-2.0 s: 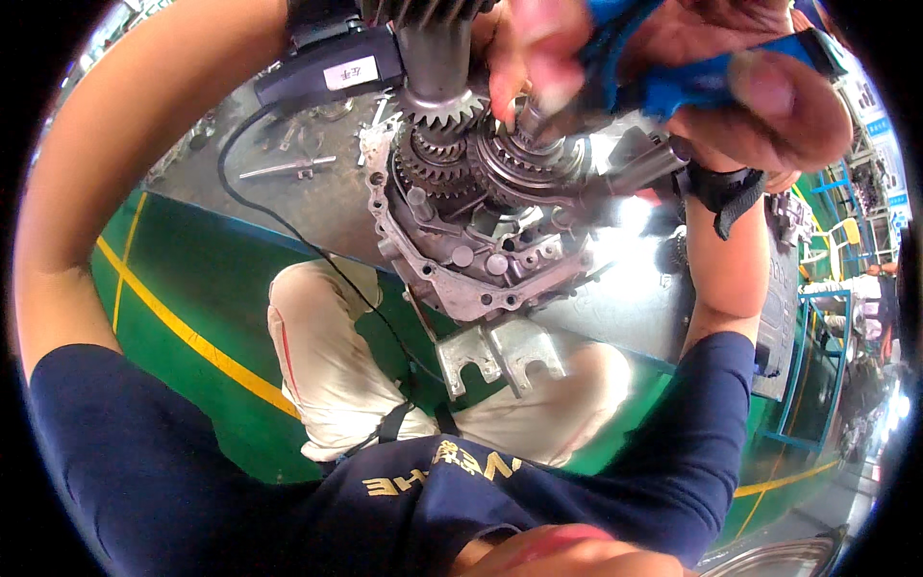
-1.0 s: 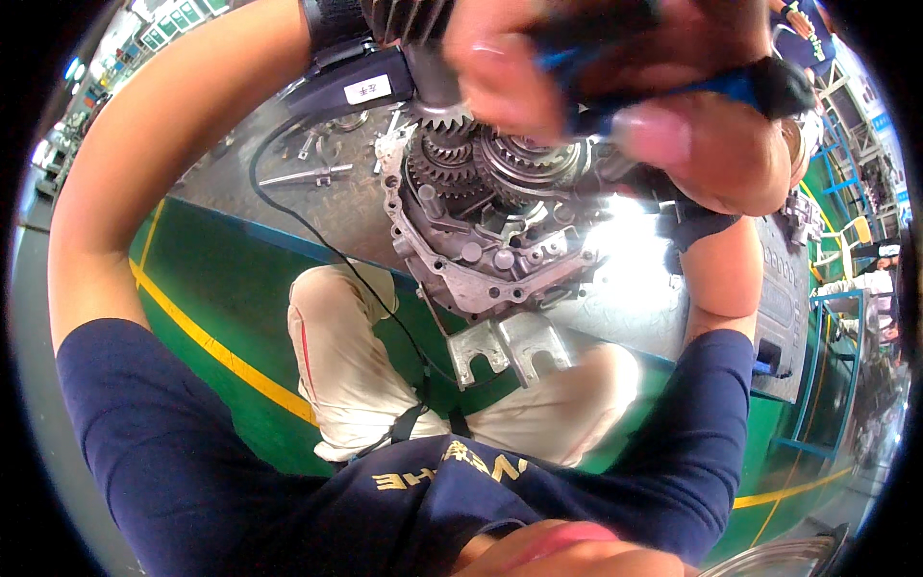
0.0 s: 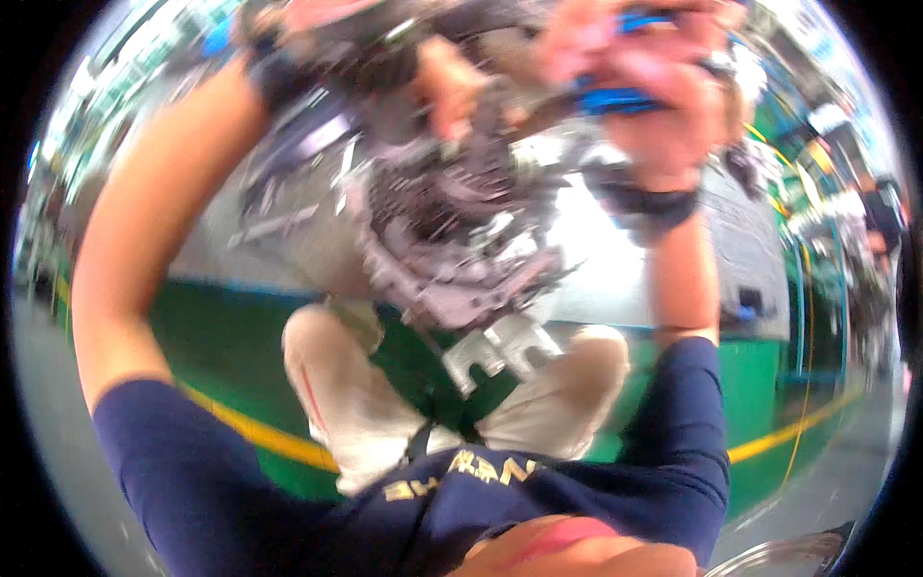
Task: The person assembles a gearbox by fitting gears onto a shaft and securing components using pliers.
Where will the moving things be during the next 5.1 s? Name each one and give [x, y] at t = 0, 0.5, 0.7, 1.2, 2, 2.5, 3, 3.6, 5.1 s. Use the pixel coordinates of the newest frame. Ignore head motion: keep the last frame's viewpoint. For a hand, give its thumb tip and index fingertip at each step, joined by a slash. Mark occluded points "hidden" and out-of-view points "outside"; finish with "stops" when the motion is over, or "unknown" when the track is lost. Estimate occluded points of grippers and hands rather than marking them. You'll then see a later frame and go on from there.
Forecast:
blue-handled snap ring pliers: [594, 89] [620, 137] [710, 227] [654, 136] [573, 179] [541, 169] [638, 194] [622, 168] [511, 214]
left hand: [459, 129]/[474, 126] [324, 111]/[364, 71] [342, 146]/[377, 71] [445, 181]/[457, 125] [463, 185]/[462, 131] [463, 166]/[461, 113] [444, 166]/[457, 119] [442, 158]/[447, 118] [463, 154]/[460, 145]
right hand: [621, 76]/outside [642, 94]/[694, 80] [812, 254]/[844, 265] [755, 169]/[724, 143] [617, 234]/[609, 173] [611, 218]/[560, 182] [677, 230]/[661, 169] [684, 237]/[657, 170] [574, 291]/[619, 299]

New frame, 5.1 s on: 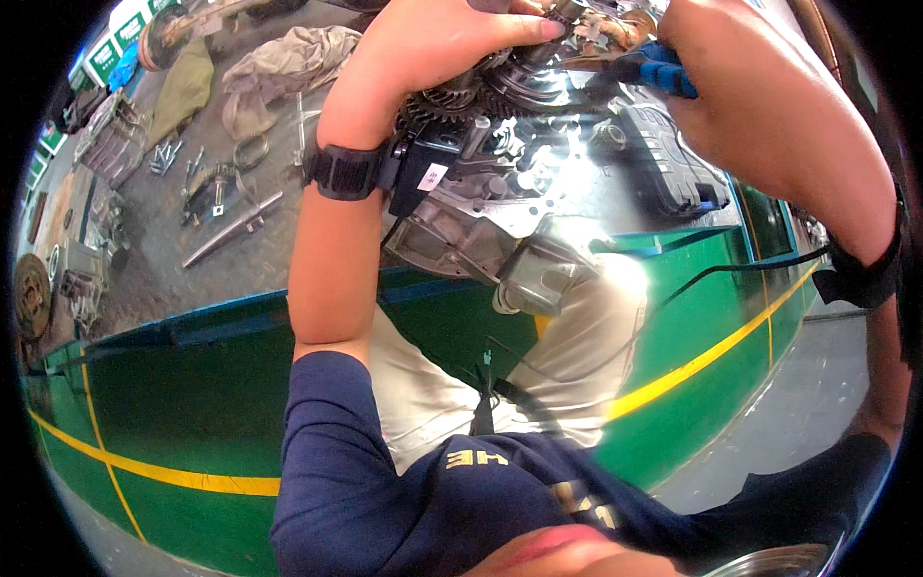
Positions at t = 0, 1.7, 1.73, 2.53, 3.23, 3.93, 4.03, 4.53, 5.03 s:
blue-handled snap ring pliers: [639, 66] [649, 88] [650, 89] [652, 82] [649, 94] [598, 178] [684, 141] [656, 87] [626, 78]
left hand: [553, 31]/[527, 33] [556, 41]/[531, 26] [556, 41]/[531, 27] [552, 39]/[529, 29] [552, 36]/[530, 27] [564, 35]/[534, 26] [554, 38]/[520, 25] [506, 69]/outside [531, 82]/outside
right hand: [712, 114]/[734, 121] [714, 124]/[683, 75] [714, 121]/[684, 76] [705, 114]/[695, 92] [683, 125]/[702, 118] [641, 210]/[642, 174] [683, 197]/[689, 144] [660, 107]/[671, 73] [647, 108]/[638, 54]

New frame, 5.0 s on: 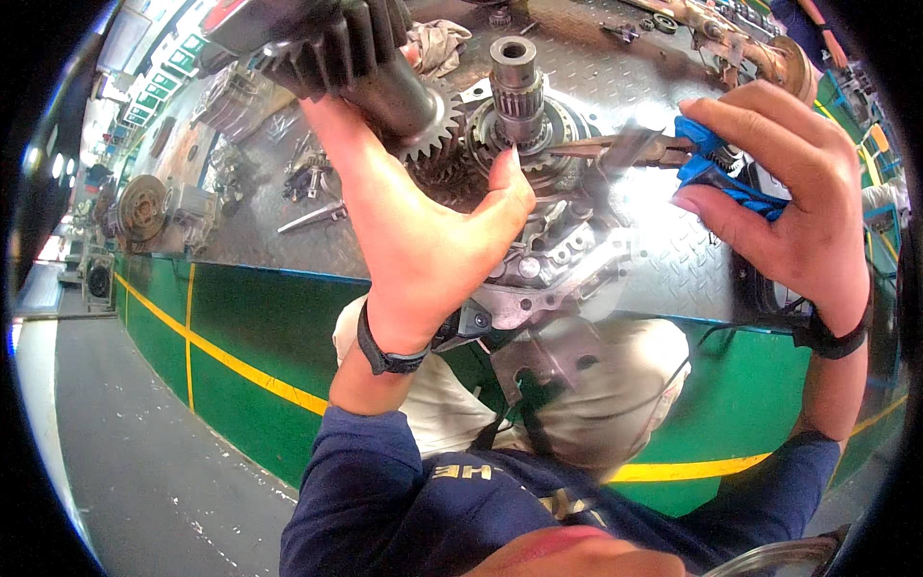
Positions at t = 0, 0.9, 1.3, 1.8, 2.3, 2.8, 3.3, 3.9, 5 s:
blue-handled snap ring pliers: [681, 150] [675, 155] [677, 160] [680, 162] [674, 161] [690, 166] [677, 160] [690, 172] [720, 275]
left hand: [517, 158]/[392, 47] [519, 215]/[526, 159] [537, 199]/[533, 145] [548, 195]/[536, 141] [548, 194]/[532, 144] [546, 192]/[532, 141] [545, 192]/[530, 138] [467, 246]/[467, 165] [409, 325]/[437, 386]
right hand: [710, 201]/[704, 111] [700, 205]/[694, 114] [702, 208]/[707, 130] [697, 216]/[717, 146] [687, 218]/[700, 137] [697, 212]/[714, 133] [688, 214]/[698, 134] [699, 220]/[718, 158] [738, 312]/[728, 259]

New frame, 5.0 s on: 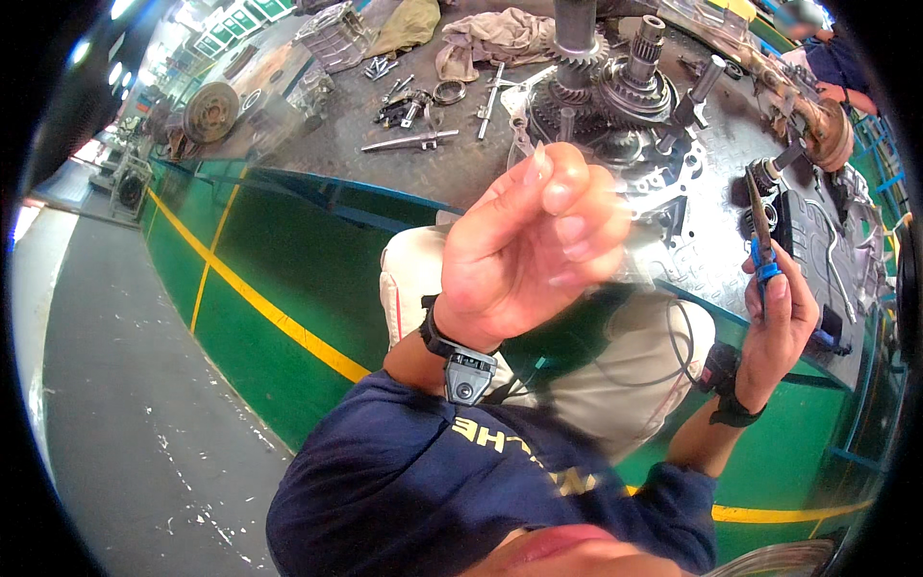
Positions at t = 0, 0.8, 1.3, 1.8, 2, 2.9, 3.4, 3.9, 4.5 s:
blue-handled snap ring pliers: [763, 248] [822, 204] [735, 124] [733, 128] [737, 126] [736, 136] [721, 136] [739, 158] [724, 171]
left hand: [525, 145]/[539, 206] outside [608, 37]/[630, 28] [612, 56]/[636, 31] [608, 44]/[630, 27] [636, 36]/[652, 46] [578, 27]/[611, 19] [564, 61]/[613, 57] [558, 66]/[615, 62]
right hand: [778, 279]/[769, 239] [809, 233]/[817, 194] [742, 159]/[760, 104] [742, 163]/[760, 108] [743, 160]/[757, 108] [741, 170]/[753, 119] [723, 161]/[745, 122] [746, 188]/[760, 138] [733, 204]/[743, 143]

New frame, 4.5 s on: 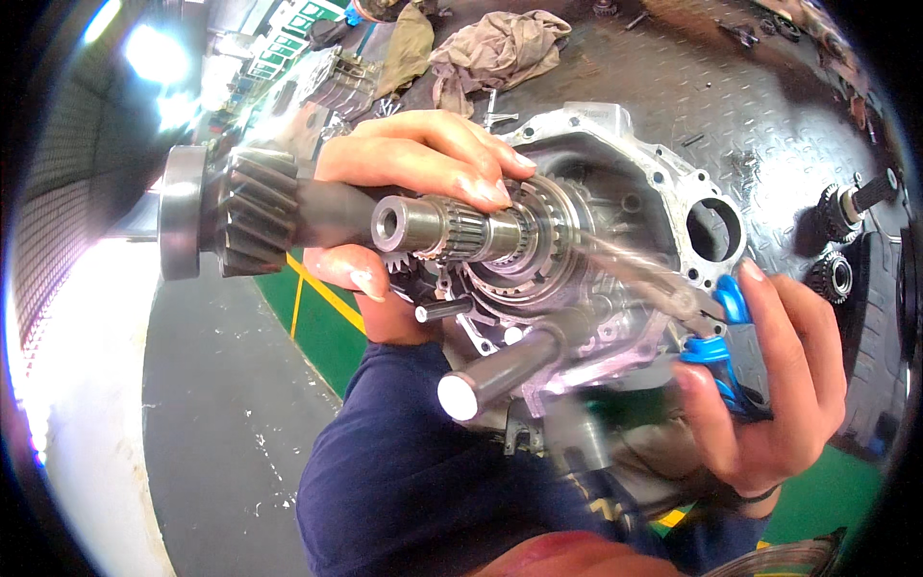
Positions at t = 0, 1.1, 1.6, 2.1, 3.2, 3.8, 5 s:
blue-handled snap ring pliers: [704, 317] [722, 199] [727, 215] [701, 166] [695, 221] [709, 206] [690, 174]
left hand: [343, 318]/[478, 200] [432, 245]/[503, 148] [414, 260]/[497, 166] [403, 278]/[496, 162] [426, 240]/[487, 153] [425, 241]/[484, 148] [403, 241]/[468, 147]
right hand: [706, 369]/[756, 263] [824, 260]/[713, 103] [797, 287]/[740, 132] [792, 234]/[687, 72] [716, 281]/[741, 155] [749, 274]/[733, 126] [747, 253]/[725, 98]

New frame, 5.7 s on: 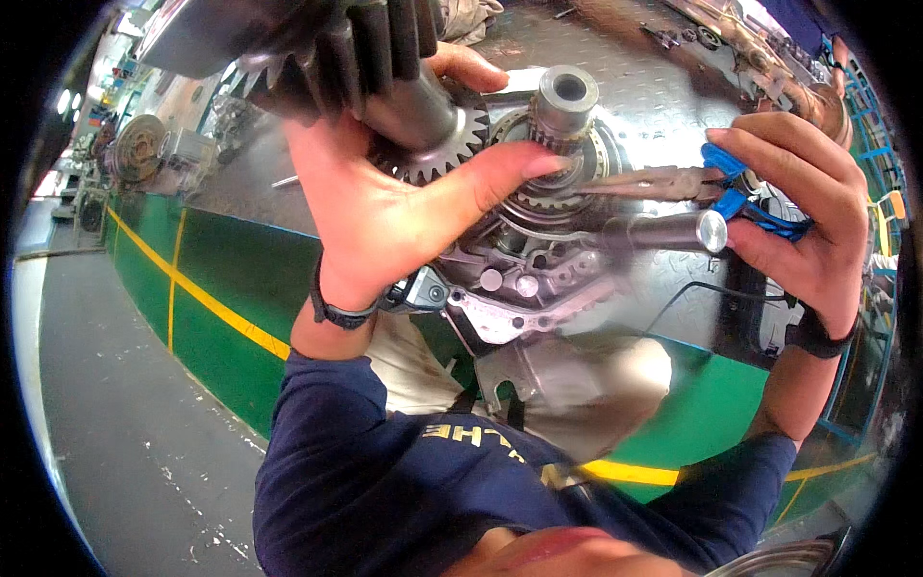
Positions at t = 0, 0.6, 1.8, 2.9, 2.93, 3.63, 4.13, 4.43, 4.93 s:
blue-handled snap ring pliers: [707, 183] [714, 149] [691, 140] [656, 119] [635, 155] [734, 192] [739, 223] [712, 235] [740, 202]
left hand: [516, 155]/[465, 61] [531, 165]/[486, 70] [518, 155]/[476, 71] [508, 181]/[457, 74] [510, 179]/[459, 74] [540, 189]/[525, 79] [533, 204]/[512, 44] [532, 192]/[502, 50] [544, 172]/[508, 27]
right hand: [730, 236]/[730, 125] [736, 218]/[724, 104] [729, 195]/[697, 79] [694, 168]/[641, 59] [688, 179]/[633, 68] [742, 253]/[763, 152] [737, 283]/[763, 185] [710, 288]/[757, 212] [725, 266]/[770, 171]

